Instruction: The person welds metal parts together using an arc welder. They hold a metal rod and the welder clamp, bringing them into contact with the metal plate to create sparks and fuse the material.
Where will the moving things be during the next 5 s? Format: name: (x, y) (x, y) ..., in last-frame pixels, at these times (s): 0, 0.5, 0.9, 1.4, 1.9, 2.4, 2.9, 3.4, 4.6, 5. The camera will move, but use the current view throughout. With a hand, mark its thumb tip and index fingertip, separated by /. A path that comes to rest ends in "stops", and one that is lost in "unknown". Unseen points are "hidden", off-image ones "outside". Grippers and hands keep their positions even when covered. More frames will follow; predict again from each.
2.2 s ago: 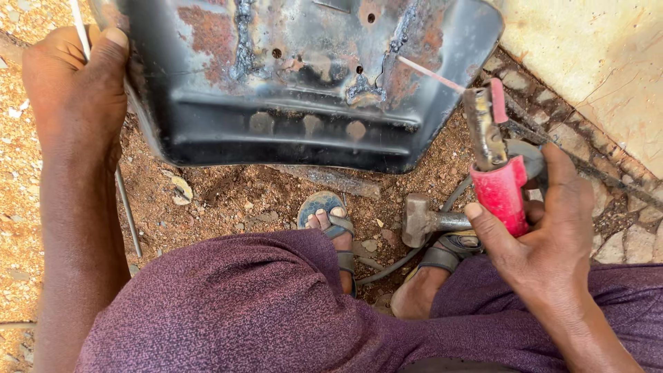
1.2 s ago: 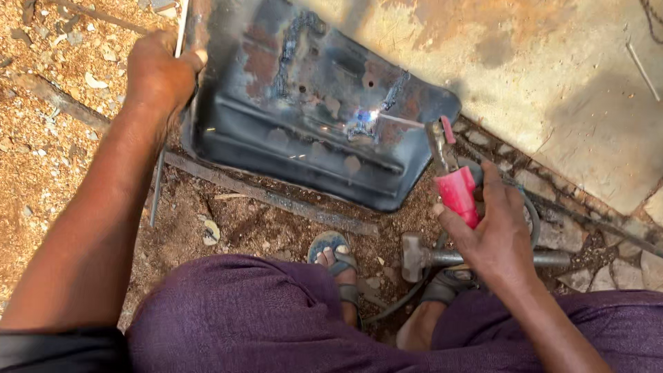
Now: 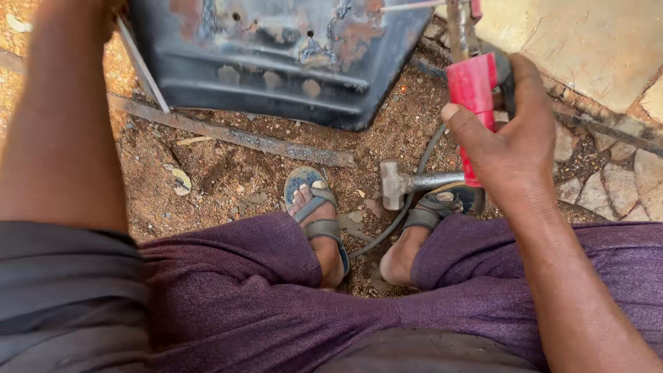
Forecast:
rusty black metal plate: (275, 47) (229, 10) stops
red welding electrode holder: (471, 81) (493, 68) (523, 68) (424, 83) (406, 72) (401, 75) (441, 77) (410, 79) stops
long gray welding rod: (135, 57) (165, 99) (196, 141) (296, 144) (313, 146) (329, 143) (343, 150) stops
left hand: (151, 2)/(161, 8) (212, 42)/(209, 47) (272, 120)/(274, 119) (345, 135)/(349, 133) (352, 139)/(350, 132) (364, 130)/(357, 125) (372, 136)/(368, 126) (371, 131)/(363, 121) (378, 131)/(368, 121) (373, 137)/(368, 127)
right hand: (449, 115)/(499, 62) (473, 98)/(531, 38) (494, 99)/(548, 23) (416, 122)/(466, 52) (398, 113)/(448, 45) (395, 115)/(442, 45) (426, 91)/(448, 67) (401, 116)/(447, 51) (398, 116)/(445, 54) (393, 114)/(442, 52)

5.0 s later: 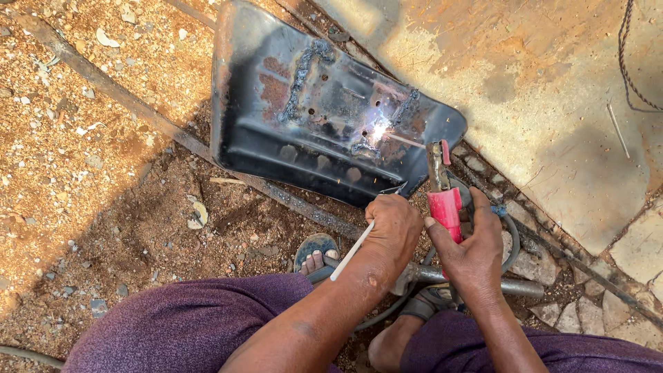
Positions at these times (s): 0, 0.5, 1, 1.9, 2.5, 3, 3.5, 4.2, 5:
left hand: (394, 228)/(391, 218) (397, 226)/(391, 216) (396, 233)/(392, 219) (398, 238)/(394, 221) (393, 243)/(392, 225) (392, 236)/(387, 218) (391, 228)/(386, 210) (389, 246)/(387, 223) (387, 237)/(385, 218)

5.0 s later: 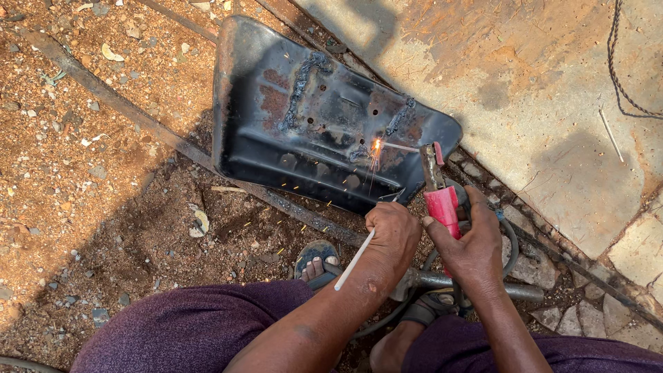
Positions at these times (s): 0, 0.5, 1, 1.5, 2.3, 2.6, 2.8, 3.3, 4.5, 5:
left hand: (387, 243)/(385, 224) (394, 238)/(390, 225) (386, 237)/(384, 214) (391, 235)/(385, 221) (390, 227)/(379, 206) (390, 232)/(380, 210) (387, 231)/(380, 211) (388, 232)/(382, 214) (385, 234)/(381, 212) (384, 237)/(381, 214)

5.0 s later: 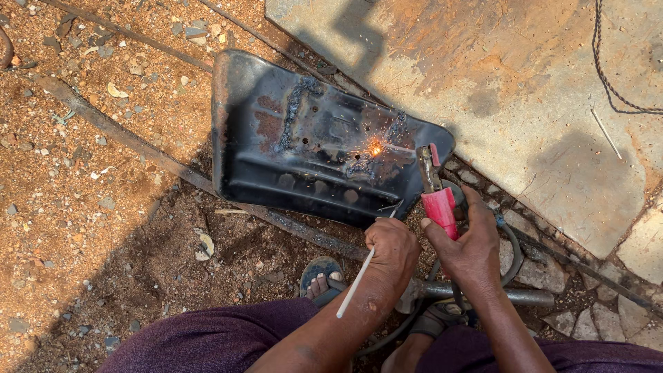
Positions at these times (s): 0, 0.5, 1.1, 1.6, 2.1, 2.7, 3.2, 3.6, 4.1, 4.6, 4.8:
red welding electrode holder: (436, 197) (434, 197) (435, 197) (435, 197) (442, 197) (436, 199) (435, 215) (425, 213) stops
long gray welding rod: (369, 257) (368, 257) (369, 256) (369, 258) (371, 260) (369, 259) (372, 272) (369, 272) stops
left hand: (387, 249)/(382, 226) (389, 238)/(378, 213) (385, 246)/(381, 220) (391, 255)/(386, 237) (387, 243)/(382, 221) (396, 247)/(385, 232) (388, 241)/(380, 223) stops
right hand: (425, 224)/(468, 187) (423, 225)/(466, 187) (426, 222)/(466, 185) (424, 222)/(463, 186) (431, 223)/(469, 188) (425, 222)/(466, 187) (427, 242)/(462, 202) (425, 240)/(453, 199) stops

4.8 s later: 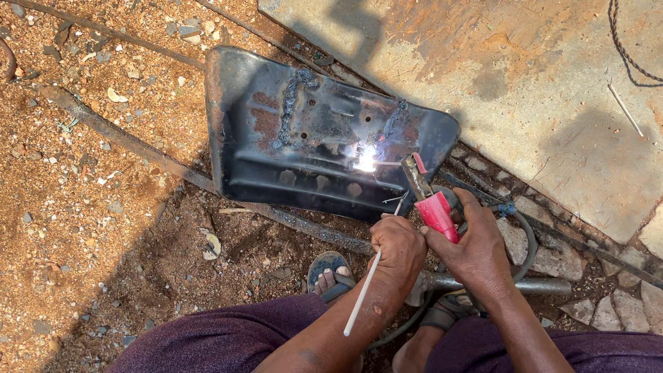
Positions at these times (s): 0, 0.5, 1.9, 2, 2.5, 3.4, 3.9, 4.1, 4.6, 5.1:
red welding electrode holder: (431, 203) (433, 197) (433, 191) (432, 191) (431, 191) (432, 190) (438, 185) stops
right hand: (428, 235)/(461, 188) (426, 227)/(462, 183) (425, 221)/(463, 178) (424, 221)/(462, 179) (423, 221)/(462, 178) (424, 218)/(462, 177) (427, 213)/(469, 173) stops

